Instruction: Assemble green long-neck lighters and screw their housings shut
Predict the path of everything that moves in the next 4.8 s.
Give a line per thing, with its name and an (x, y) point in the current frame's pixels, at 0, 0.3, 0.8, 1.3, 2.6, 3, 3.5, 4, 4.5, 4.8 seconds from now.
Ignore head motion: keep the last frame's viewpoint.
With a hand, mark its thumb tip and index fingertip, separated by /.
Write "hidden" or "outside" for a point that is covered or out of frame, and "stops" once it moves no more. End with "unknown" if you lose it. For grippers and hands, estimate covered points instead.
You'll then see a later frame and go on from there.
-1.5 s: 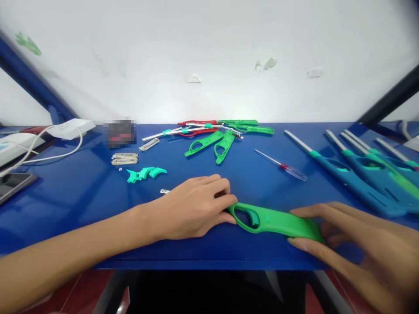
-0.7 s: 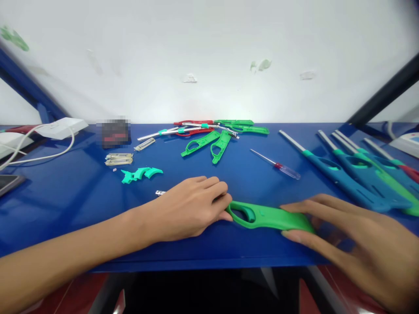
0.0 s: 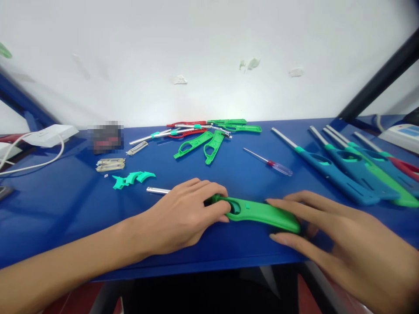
green long-neck lighter: (236, 208) (232, 203) (232, 199) (229, 207) (224, 195) (227, 200) (228, 202) (229, 199) stops
left hand: (226, 213)/(225, 212) (222, 203)/(221, 205) (219, 199)/(221, 199) (228, 214)/(236, 197) (221, 204)/(227, 183) (225, 205)/(229, 192) (225, 206)/(228, 196) stops
right hand: (279, 231)/(263, 204) (276, 219)/(258, 198) (267, 214)/(255, 194) (266, 220)/(253, 205) (260, 207)/(258, 185) (260, 210)/(259, 195) (261, 216)/(257, 199) (262, 217)/(260, 204) (266, 218)/(257, 203) (268, 219)/(255, 202)

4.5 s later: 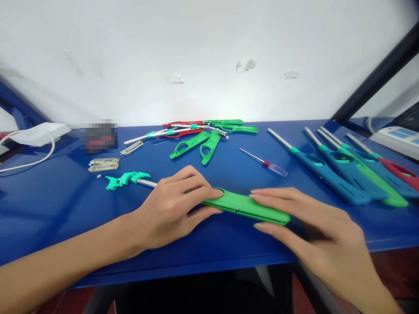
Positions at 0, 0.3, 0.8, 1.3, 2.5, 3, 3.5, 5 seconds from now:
green long-neck lighter: (225, 201) (226, 201) (226, 205) (226, 207) (229, 212) (233, 208) (235, 205) (232, 209)
left hand: (219, 206)/(225, 196) (220, 207)/(225, 197) (217, 207)/(234, 192) (218, 210)/(232, 195) (227, 222)/(228, 204) (226, 218)/(229, 189) (223, 219)/(224, 192) (218, 212)/(218, 200)
right hand: (260, 219)/(252, 203) (262, 220)/(250, 203) (267, 221)/(252, 204) (265, 224)/(252, 206) (253, 223)/(246, 209) (262, 220)/(252, 208) (273, 219)/(256, 205) (264, 222)/(247, 209)

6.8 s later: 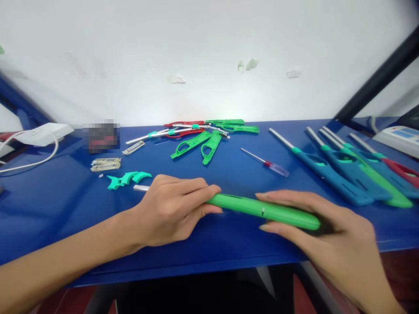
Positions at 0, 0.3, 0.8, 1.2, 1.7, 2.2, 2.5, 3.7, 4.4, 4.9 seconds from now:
green long-neck lighter: (237, 204) (232, 198) (230, 202) (229, 202) (227, 196) (227, 194) (228, 194) (229, 203) (230, 207) (235, 214)
left hand: (218, 205)/(220, 193) (214, 198)/(218, 184) (208, 191)/(213, 195) (226, 220)/(222, 189) (220, 208)/(221, 188) (216, 203)/(215, 207) (215, 200)/(217, 205) (222, 208)/(223, 202) (224, 216)/(220, 215) (232, 227)/(221, 223)
right hand: (261, 219)/(263, 200) (270, 213)/(265, 200) (315, 190)/(263, 189) (295, 196)/(261, 185) (286, 207)/(260, 185) (275, 215)/(261, 186) (283, 215)/(264, 188) (260, 219)/(258, 204) (264, 225)/(254, 208) (249, 231)/(242, 193)

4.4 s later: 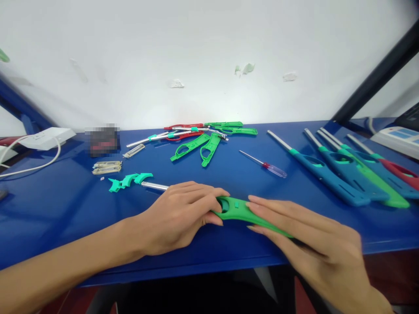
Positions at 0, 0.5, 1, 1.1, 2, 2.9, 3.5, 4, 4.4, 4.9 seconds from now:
green long-neck lighter: (228, 208) (233, 216) (234, 215) (236, 214) (234, 215) (237, 198) (233, 209) (232, 215) (233, 219) (230, 219)
left hand: (222, 217)/(218, 216) (229, 228)/(220, 224) (232, 233)/(230, 215) (232, 232)/(229, 212) (230, 225)/(224, 220) (205, 193)/(213, 174) (211, 204)/(231, 191) (205, 203)/(229, 202) (206, 209)/(230, 205) (213, 211)/(226, 215)
right hand: (262, 226)/(251, 209) (247, 232)/(239, 195) (250, 231)/(239, 203) (251, 230)/(240, 205) (265, 227)/(231, 222) (274, 218)/(245, 206) (270, 224)/(242, 214) (269, 228)/(241, 218) (248, 230)/(235, 219) (238, 220)/(231, 215)

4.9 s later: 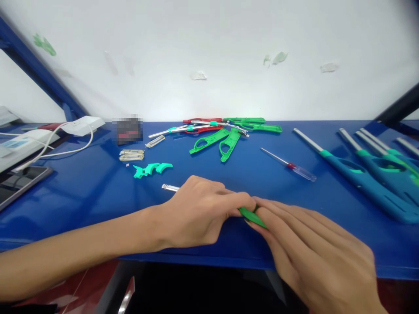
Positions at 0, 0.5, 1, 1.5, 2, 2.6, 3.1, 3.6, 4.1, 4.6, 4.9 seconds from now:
green long-neck lighter: (253, 216) (250, 217) (252, 220) (260, 211) (263, 200) (261, 201) (261, 211) (264, 206) (263, 209) (261, 214) (262, 216)
left hand: (234, 206)/(248, 211) (233, 207)/(253, 212) (239, 209)/(244, 209) (245, 209)/(244, 202) (240, 197)/(248, 189) (239, 198)/(249, 192) (240, 204)/(249, 196) (238, 200)/(249, 190) (251, 218)/(251, 190) (249, 213)/(243, 202) (249, 215)/(239, 208)
right hand: (261, 219)/(253, 212) (262, 219)/(254, 215) (254, 222)/(250, 217) (280, 221)/(278, 199) (310, 218)/(303, 205) (307, 218)/(300, 204) (298, 229)/(291, 212) (296, 222)/(291, 200) (299, 223)/(290, 203) (295, 228)/(282, 212) (286, 238)/(280, 215)

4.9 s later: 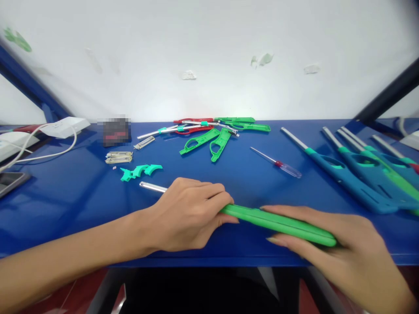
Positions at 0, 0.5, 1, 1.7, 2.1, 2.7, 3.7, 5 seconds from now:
green long-neck lighter: (249, 215) (248, 213) (246, 202) (244, 210) (243, 212) (246, 209) (250, 200) (247, 209)
left hand: (236, 215)/(228, 208) (239, 222)/(237, 205) (239, 210)/(238, 192) (237, 212)/(239, 200) (235, 213)/(238, 204) (238, 216)/(244, 195) (222, 195)/(227, 184) (221, 205)/(215, 213)
right hand: (270, 235)/(266, 213) (267, 227)/(262, 229) (280, 212)/(269, 198) (270, 230)/(264, 209) (272, 235)/(266, 213) (271, 225)/(264, 209) (280, 216)/(274, 204) (278, 224)/(270, 215)

